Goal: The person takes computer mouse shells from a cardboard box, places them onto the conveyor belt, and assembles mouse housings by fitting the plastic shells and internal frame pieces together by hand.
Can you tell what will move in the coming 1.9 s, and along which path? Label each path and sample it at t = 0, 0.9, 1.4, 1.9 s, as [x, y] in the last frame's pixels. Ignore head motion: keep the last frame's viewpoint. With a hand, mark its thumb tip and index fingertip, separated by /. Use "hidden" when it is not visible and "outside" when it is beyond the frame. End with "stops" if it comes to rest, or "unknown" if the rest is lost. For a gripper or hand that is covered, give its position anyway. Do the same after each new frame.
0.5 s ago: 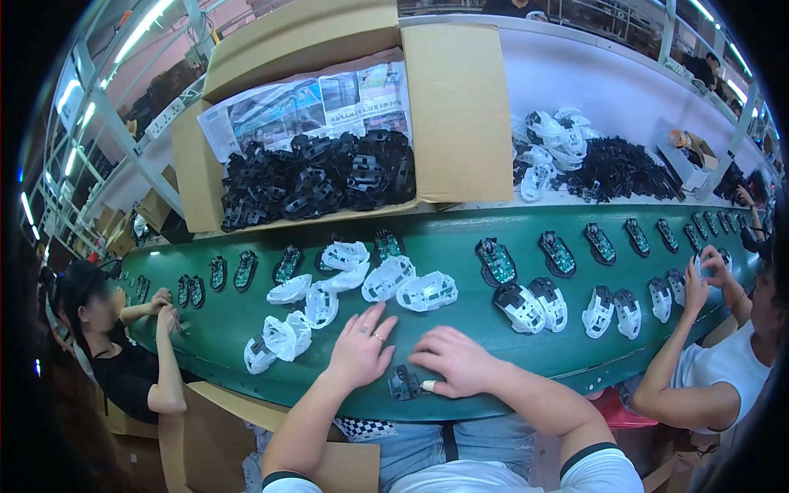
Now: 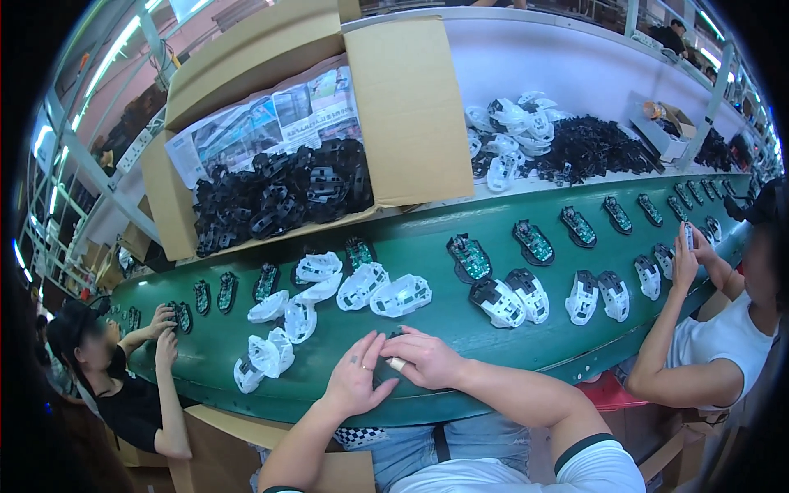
black plastic mouse frame piece: [394, 336] [397, 338] [411, 329] hidden
left hand: [396, 380]/[384, 337] [383, 364]/[372, 342] [383, 384]/[374, 349] [388, 394]/[382, 355]
right hand: [393, 365]/[384, 352] [404, 347]/[393, 318] [418, 336]/[416, 299] [682, 177]/[694, 185]

